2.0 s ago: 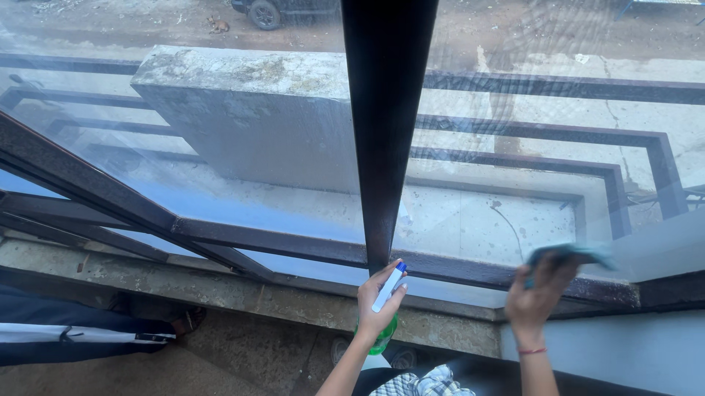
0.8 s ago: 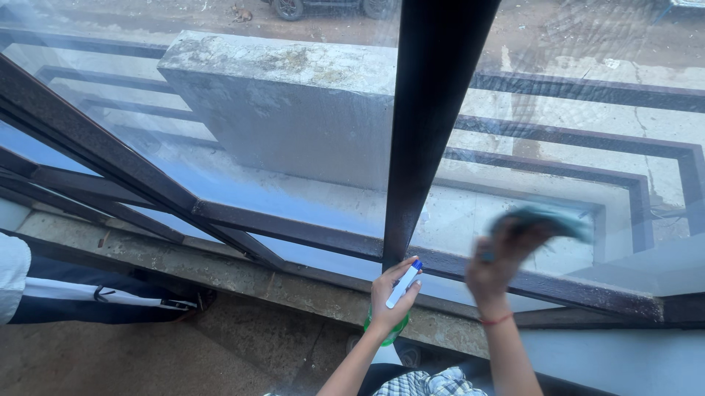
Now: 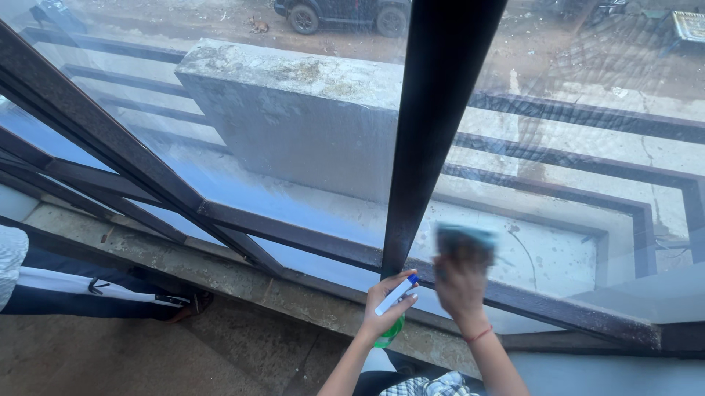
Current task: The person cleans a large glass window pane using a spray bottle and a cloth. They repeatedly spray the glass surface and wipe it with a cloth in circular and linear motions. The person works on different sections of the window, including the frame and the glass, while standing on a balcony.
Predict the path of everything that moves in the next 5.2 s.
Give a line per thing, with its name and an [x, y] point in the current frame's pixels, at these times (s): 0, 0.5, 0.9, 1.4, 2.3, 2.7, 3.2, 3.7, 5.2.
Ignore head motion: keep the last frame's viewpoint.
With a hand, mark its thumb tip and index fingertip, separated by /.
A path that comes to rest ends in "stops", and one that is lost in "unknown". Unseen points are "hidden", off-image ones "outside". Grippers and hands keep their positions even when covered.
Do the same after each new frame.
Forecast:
green spray bottle: [390, 316] [394, 320] [391, 320] [414, 314] [418, 306] [415, 307] [413, 305] [413, 300] [419, 295]
teal cloth: [466, 242] [508, 263] [473, 266] [574, 287] [588, 277] [468, 265] [488, 247] [449, 251] [574, 274]
left hand: [416, 296]/[417, 279] [417, 297]/[417, 275] [417, 299]/[417, 282] [447, 297]/[438, 281] [437, 290]/[437, 279] [437, 288]/[437, 277] [433, 288]/[434, 274] [434, 286]/[431, 272] [438, 286]/[439, 271]
right hand: [440, 264]/[443, 239] [465, 278]/[479, 254] [451, 289]/[453, 264] [527, 292]/[559, 273] [526, 288]/[559, 265] [447, 287]/[449, 264] [446, 272]/[453, 246] [431, 279]/[435, 248] [538, 276]/[581, 276]

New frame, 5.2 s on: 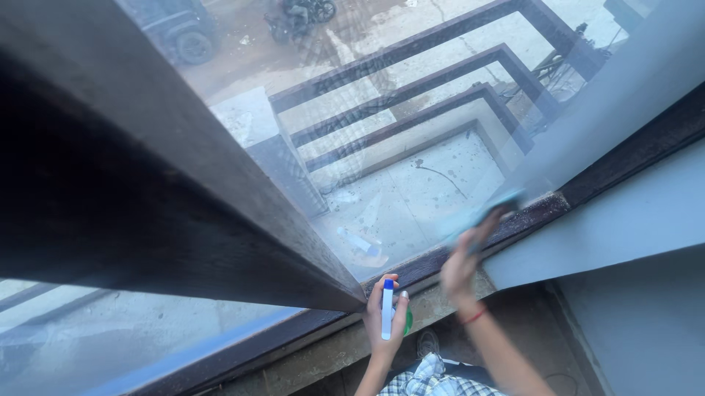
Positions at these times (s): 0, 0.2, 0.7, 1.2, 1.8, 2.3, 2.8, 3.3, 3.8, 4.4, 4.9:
teal cloth: [491, 213] [523, 200] [514, 204] [518, 198] [512, 198] [452, 234] [480, 220] [506, 204] [524, 197] [540, 183] [526, 191]
right hand: [470, 236]/[496, 209] [521, 209]/[540, 188] [518, 212]/[532, 193] [524, 216]/[544, 187] [507, 226]/[536, 185] [432, 250]/[465, 223] [468, 227]/[501, 210] [503, 206]/[527, 194] [529, 197]/[550, 185] [549, 192]/[569, 170] [521, 207]/[551, 183]

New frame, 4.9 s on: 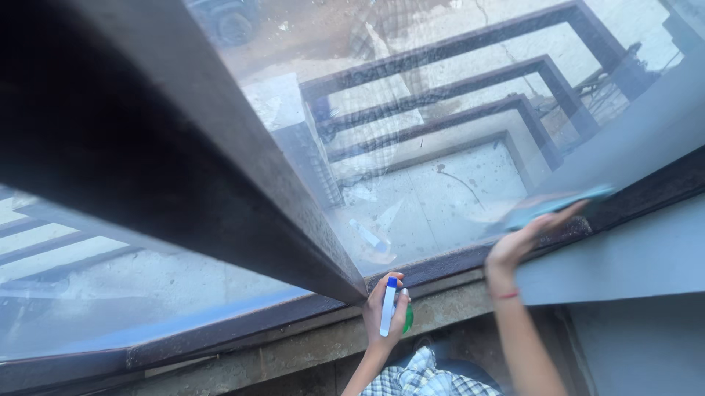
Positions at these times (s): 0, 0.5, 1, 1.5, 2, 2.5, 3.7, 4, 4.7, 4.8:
green spray bottle: [395, 312] [400, 320] [404, 328] [404, 338] [402, 345] [410, 349] [429, 326] [424, 327] [415, 324] [414, 325]
teal cloth: [554, 207] [496, 237] [544, 208] [598, 220] [467, 242] [603, 213] [681, 168] [613, 210] [533, 230] [522, 236]
left hand: [403, 293]/[400, 277] [407, 296]/[403, 285] [410, 297]/[405, 289] [410, 303]/[405, 293] [412, 309]/[408, 296] [418, 310]/[415, 296] [420, 291]/[415, 286] [419, 292]/[413, 286] [414, 295]/[410, 289] [412, 295]/[408, 290]
right hand: [546, 222]/[582, 202] [462, 263]/[482, 238] [502, 258]/[522, 211] [596, 233]/[621, 198] [428, 275]/[442, 243] [537, 247]/[574, 210] [605, 204]/[656, 172] [571, 233]/[607, 204] [489, 257]/[524, 228] [478, 263]/[503, 238]

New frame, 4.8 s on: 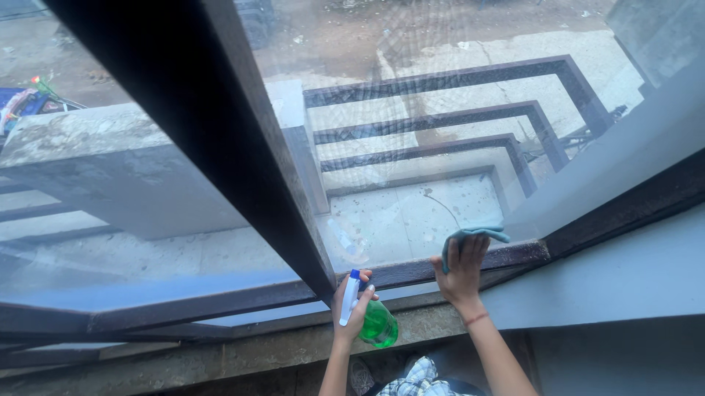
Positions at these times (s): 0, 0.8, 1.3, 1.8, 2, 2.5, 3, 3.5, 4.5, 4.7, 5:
teal cloth: [474, 239] [486, 215] [547, 228] [465, 245] [492, 242] [615, 169] outside [638, 158] [647, 132] [687, 109] [663, 134]
right hand: [434, 261]/[456, 238] [439, 244]/[471, 215] [520, 236]/[551, 218] [430, 265]/[444, 239] [457, 263]/[475, 237] [555, 232]/[614, 168] [617, 150]/outside [550, 192]/[639, 160] [569, 172]/[634, 134] [598, 158]/[689, 109] [586, 176]/[667, 139]

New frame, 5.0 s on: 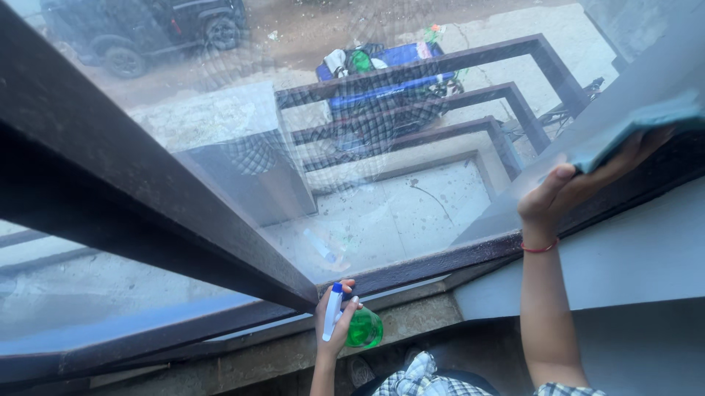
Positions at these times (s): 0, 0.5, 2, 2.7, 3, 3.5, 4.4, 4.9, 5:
teal cloth: [634, 132] [553, 205] [567, 191] [448, 251] [483, 243] [506, 237] [490, 221] [563, 194] [522, 216]
right hand: [560, 177]/[639, 136] [505, 227]/[555, 204] [535, 211]/[583, 187] [454, 253]/[476, 239] [497, 237]/[512, 229] [523, 236]/[532, 227] [477, 234]/[520, 213] [526, 213]/[575, 193] [492, 231]/[535, 213]

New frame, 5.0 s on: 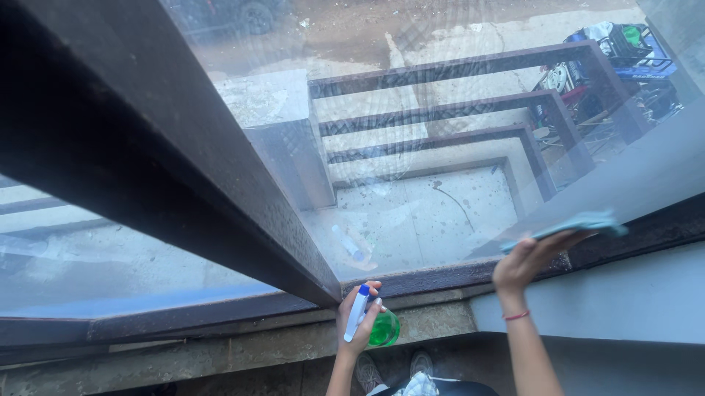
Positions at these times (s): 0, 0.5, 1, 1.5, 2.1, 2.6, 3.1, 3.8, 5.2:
green spray bottle: [372, 323] [371, 325] [371, 326] [366, 325] [364, 325] [369, 328] [369, 325] [366, 331] [360, 334]
teal cloth: [566, 230] [600, 222] [639, 187] [440, 251] [499, 248] [503, 252] [505, 249] [501, 253] [489, 245]
right hand: [532, 243]/[581, 228] [550, 241]/[586, 228] [630, 204]/[680, 166] [404, 265]/[417, 252] [469, 262]/[493, 248] [472, 264]/[499, 249] [467, 261]/[497, 247] [464, 264]/[496, 250] [452, 254]/[477, 230]

